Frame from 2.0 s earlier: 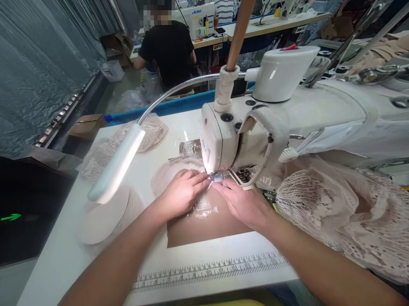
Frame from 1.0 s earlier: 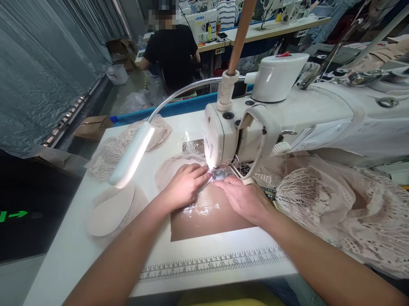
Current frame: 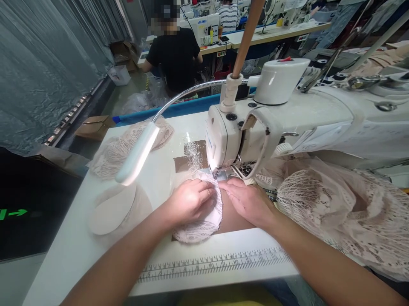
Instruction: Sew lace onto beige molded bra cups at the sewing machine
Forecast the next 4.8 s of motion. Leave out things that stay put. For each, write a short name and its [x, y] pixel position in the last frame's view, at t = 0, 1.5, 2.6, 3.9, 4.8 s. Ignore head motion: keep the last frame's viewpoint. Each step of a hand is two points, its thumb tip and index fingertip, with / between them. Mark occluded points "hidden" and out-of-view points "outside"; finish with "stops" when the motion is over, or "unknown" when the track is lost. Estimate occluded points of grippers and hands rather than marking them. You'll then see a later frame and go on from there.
beige molded bra cup with lace: [197, 207] [193, 187] [192, 185] stops
left hand: [214, 200]/[218, 193] [207, 192]/[217, 183] [205, 196]/[216, 190] [211, 202]/[214, 190] [209, 199]/[210, 198]
right hand: [230, 190]/[217, 188] [228, 190]/[216, 185] [228, 192]/[215, 187] [230, 190]/[219, 185] [221, 193]/[220, 199]

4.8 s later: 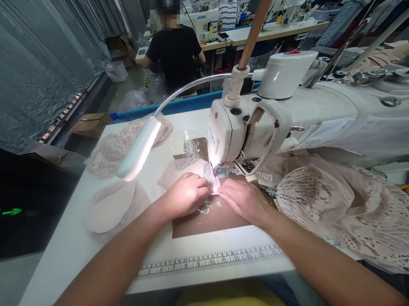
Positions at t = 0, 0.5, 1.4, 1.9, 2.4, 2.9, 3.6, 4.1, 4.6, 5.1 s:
beige molded bra cup with lace: [190, 183] [190, 182] [187, 175] [177, 167] [168, 167] stops
beige molded bra cup with lace: [117, 208] [117, 208] [117, 208] [117, 208] [117, 208] [146, 232] [208, 220] [208, 218] [204, 212] [198, 203]
left hand: [210, 196]/[211, 196] [212, 197]/[216, 188] [209, 188]/[214, 181] [196, 175]/[203, 167] [167, 173]/[161, 160] [126, 231]/[127, 233] [207, 188]/[210, 187] [215, 197]/[216, 183] [211, 194]/[217, 178] [212, 194]/[217, 190]
right hand: [221, 190]/[220, 196] [227, 195]/[219, 195] [227, 189]/[215, 183] [228, 188]/[215, 183] [225, 192]/[215, 185] [226, 191]/[215, 186] [226, 198]/[229, 207] [223, 192]/[219, 189] [224, 188]/[219, 185] [231, 189]/[220, 190]

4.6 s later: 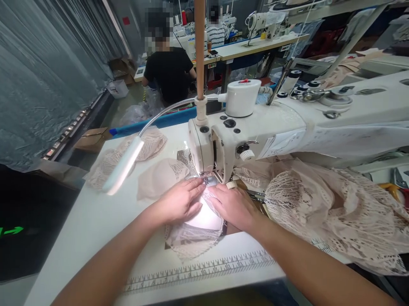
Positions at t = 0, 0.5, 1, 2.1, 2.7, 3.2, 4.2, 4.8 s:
beige molded bra cup with lace: [197, 221] [191, 212] [190, 211] [189, 207] [189, 202] [188, 195] stops
left hand: [201, 202]/[207, 186] [202, 202]/[207, 198] [204, 204]/[208, 197] [203, 202]/[211, 194] [200, 198]/[209, 189] [199, 195]/[205, 183] [194, 196]/[191, 202] [201, 204]/[208, 193]
right hand: [215, 195]/[211, 192] [220, 196]/[211, 198] [219, 198]/[212, 202] [219, 195]/[208, 192] [219, 192]/[209, 192] [219, 193]/[207, 190] [216, 199]/[207, 200] [217, 199]/[211, 202]

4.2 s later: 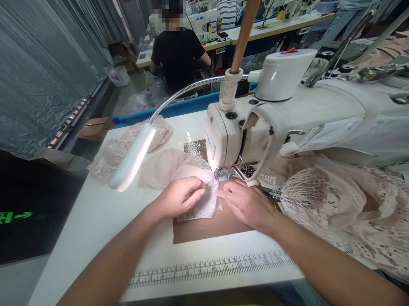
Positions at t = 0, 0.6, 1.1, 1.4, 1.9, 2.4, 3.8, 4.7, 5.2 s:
beige molded bra cup with lace: [196, 190] [195, 187] [194, 185] [194, 184] [194, 183] [194, 183] [195, 183] [191, 176] [190, 175]
left hand: [204, 191]/[201, 197] [211, 200]/[218, 188] [211, 199]/[216, 184] [209, 203]/[216, 194] [210, 207]/[217, 200] [211, 209]/[218, 203] [212, 195]/[218, 185] [207, 189]/[216, 180] [206, 187]/[211, 176]
right hand: [227, 195]/[217, 195] [229, 195]/[221, 197] [230, 192]/[218, 187] [230, 199]/[218, 199] [231, 202]/[218, 203] [233, 203]/[219, 202] [231, 206]/[222, 207] [231, 191]/[217, 185] [230, 190]/[218, 185]

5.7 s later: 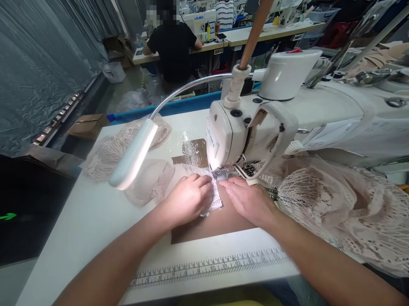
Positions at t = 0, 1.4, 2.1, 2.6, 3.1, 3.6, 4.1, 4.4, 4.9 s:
beige molded bra cup with lace: [194, 190] [191, 184] [192, 187] [193, 184] [193, 178] [191, 174] [184, 171] [177, 176] [205, 234]
left hand: [213, 196]/[214, 189] [210, 196]/[200, 201] [215, 206]/[218, 192] [214, 202]/[216, 187] [209, 194]/[215, 184] [202, 189]/[211, 180] [201, 185]/[205, 171] [187, 183]/[193, 181] [207, 245]/[217, 220]
right hand: [230, 188]/[220, 184] [219, 192]/[216, 195] [224, 202]/[226, 208] [224, 198]/[221, 200] [228, 195]/[218, 191] [227, 193]/[216, 188] [227, 192]/[214, 186] [251, 195]/[246, 198] [279, 195]/[263, 190]

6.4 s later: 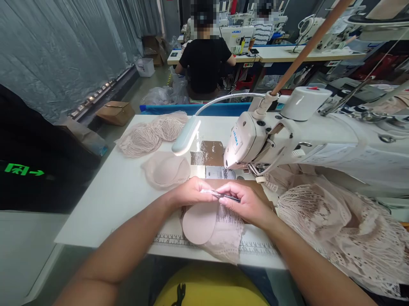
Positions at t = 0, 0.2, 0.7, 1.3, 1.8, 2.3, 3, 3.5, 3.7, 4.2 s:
beige molded bra cup with lace: [211, 226] [212, 226] [212, 230] [216, 231] [221, 232] [225, 220] [224, 218] [215, 210] stops
metal thread snips: [224, 196] [226, 196] [226, 190] [228, 192] [233, 199] [238, 191] [231, 194] stops
left hand: [219, 199]/[215, 203] [220, 200]/[212, 204] [222, 204]/[209, 206] [207, 199]/[215, 185] [201, 192]/[209, 180] [188, 176]/[193, 174] [216, 184]/[214, 185] [220, 178]/[219, 177] [216, 175]/[217, 175] [224, 192]/[228, 183]
right hand: [221, 198]/[216, 195] [222, 196]/[218, 197] [220, 193]/[218, 191] [219, 199]/[220, 196] [225, 201]/[225, 206] [231, 192]/[229, 194] [235, 196]/[224, 192] [233, 196]/[230, 194] [231, 196]/[225, 184] [233, 193]/[225, 185]

